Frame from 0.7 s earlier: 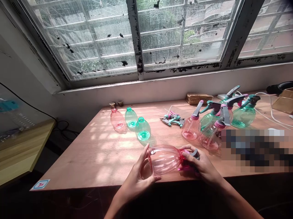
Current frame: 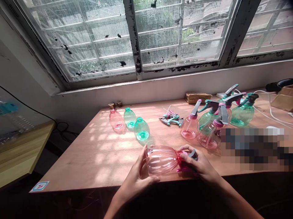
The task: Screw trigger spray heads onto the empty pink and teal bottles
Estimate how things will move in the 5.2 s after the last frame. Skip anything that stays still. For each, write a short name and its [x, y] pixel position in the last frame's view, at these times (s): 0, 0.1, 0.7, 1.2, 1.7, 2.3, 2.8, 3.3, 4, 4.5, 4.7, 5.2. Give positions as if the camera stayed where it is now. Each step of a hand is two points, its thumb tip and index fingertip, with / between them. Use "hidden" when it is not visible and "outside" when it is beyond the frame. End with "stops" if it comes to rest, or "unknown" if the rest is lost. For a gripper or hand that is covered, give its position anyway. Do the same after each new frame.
left hand: [159, 180]/[147, 144] [157, 176]/[147, 144] [157, 179]/[146, 145] [157, 178]/[147, 145] [157, 176]/[147, 145] [157, 177]/[146, 145] [157, 176]/[145, 145] [156, 173]/[145, 144] [157, 174]/[146, 144] [156, 171]/[146, 144] stops

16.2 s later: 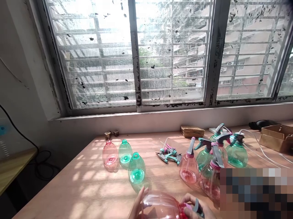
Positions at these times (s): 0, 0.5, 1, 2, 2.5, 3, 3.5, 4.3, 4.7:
pink and grey trigger spray head: hidden hidden [194, 211] [196, 214] [194, 212] [194, 212] [195, 213] [195, 217] [196, 213]

